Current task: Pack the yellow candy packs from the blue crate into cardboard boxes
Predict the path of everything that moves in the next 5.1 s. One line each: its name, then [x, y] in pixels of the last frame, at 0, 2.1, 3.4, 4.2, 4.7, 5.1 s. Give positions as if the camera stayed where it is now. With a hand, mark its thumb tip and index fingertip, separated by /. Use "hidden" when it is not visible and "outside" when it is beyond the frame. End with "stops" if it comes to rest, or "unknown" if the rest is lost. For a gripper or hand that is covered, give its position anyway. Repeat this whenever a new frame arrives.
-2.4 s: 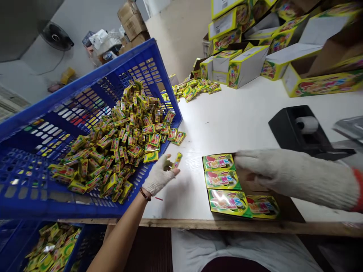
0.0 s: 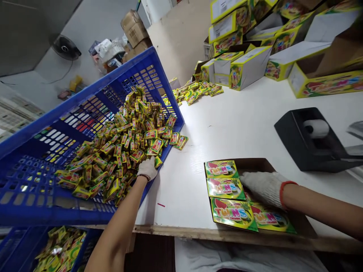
yellow candy pack: [157, 161] [245, 178] [243, 177] [244, 175] [250, 174] [250, 174]
left hand: [156, 170]/[154, 160] [231, 188]/[224, 172] [228, 191]/[225, 172] stops
right hand: [244, 187]/[240, 185] [247, 174]/[244, 172] [247, 173]/[243, 173] [254, 184]/[243, 176] [266, 208]/[255, 203] [264, 201]/[250, 193]

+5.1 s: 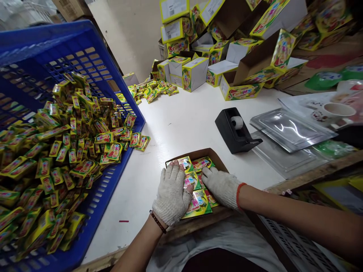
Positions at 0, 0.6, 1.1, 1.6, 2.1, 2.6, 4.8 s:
yellow candy pack: [143, 143] [143, 143] [143, 143] [143, 143] [144, 142] [153, 168] hidden
yellow candy pack: [135, 140] [135, 140] [135, 140] [135, 140] [136, 140] [142, 160] [151, 171]
left hand: [189, 185]/[184, 167] [190, 184]/[184, 167] [190, 185]/[184, 168] [190, 185]/[185, 167] [146, 147]/[139, 141] [141, 166]/[139, 161] [149, 178]/[142, 167]
right hand: [214, 184]/[205, 179] [205, 181]/[199, 173] [207, 179]/[201, 173] [207, 175]/[200, 170] unknown

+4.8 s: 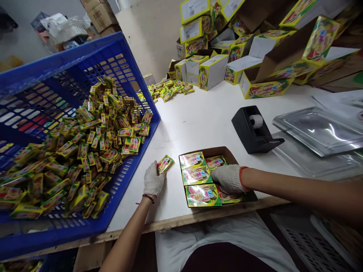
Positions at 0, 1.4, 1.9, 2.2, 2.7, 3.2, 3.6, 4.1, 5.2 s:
yellow candy pack: hidden [136, 142] [161, 148] [162, 146] [215, 151] [216, 160] [213, 158] [212, 161] hidden
left hand: [163, 170]/[156, 159] [148, 148]/[144, 141] [162, 152]/[155, 143] [165, 151]/[159, 140] [210, 168]/[199, 149] [214, 181]/[201, 161] [214, 182]/[202, 162] [213, 181]/[201, 161] [146, 161]/[140, 155]

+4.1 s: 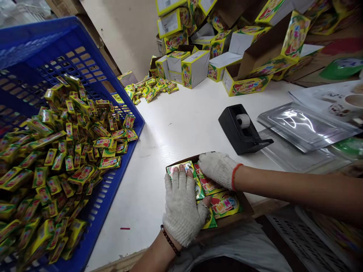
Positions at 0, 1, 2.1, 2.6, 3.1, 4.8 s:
yellow candy pack: hidden [126, 173] [223, 207] stops
yellow candy pack: hidden hidden hidden hidden [119, 162] [213, 183]
left hand: [204, 194]/[190, 171] [130, 175]/[122, 168] [204, 216]/[190, 183] [110, 170]/[103, 161] [120, 167]/[120, 161] [92, 175]/[92, 171]
right hand: [205, 167]/[203, 167] [209, 174]/[199, 172] [228, 200]/[224, 202] unknown

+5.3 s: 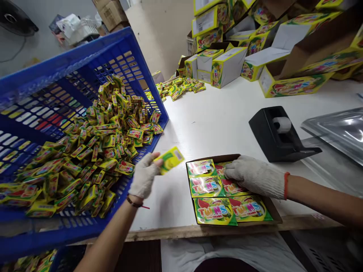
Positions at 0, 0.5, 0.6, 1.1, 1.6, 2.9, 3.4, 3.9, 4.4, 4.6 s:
yellow candy pack: [170, 159] [221, 161] [225, 163] [227, 165] [225, 166] [230, 163] [229, 165] [227, 168] [225, 170] [225, 170]
yellow candy pack: hidden [149, 177] [149, 177] [149, 177] [149, 177] [149, 177] [149, 177] [149, 177] [156, 179] [175, 182]
left hand: [163, 158]/[159, 155] [220, 165]/[221, 165] [220, 165]/[223, 165] [224, 196]/[210, 167] [224, 194]/[209, 170] [240, 182]/[237, 179] [242, 184]/[239, 177] [237, 178]/[237, 175] [149, 182]/[152, 180] [167, 179]/[161, 172]
right hand: [233, 178]/[232, 183] [229, 162]/[218, 149] [236, 160]/[223, 145] [238, 156]/[232, 157] [234, 158]/[230, 158] [253, 186]/[235, 167] [248, 186]/[234, 167] [247, 186]/[234, 170] [250, 180]/[245, 161] [244, 180]/[234, 165]

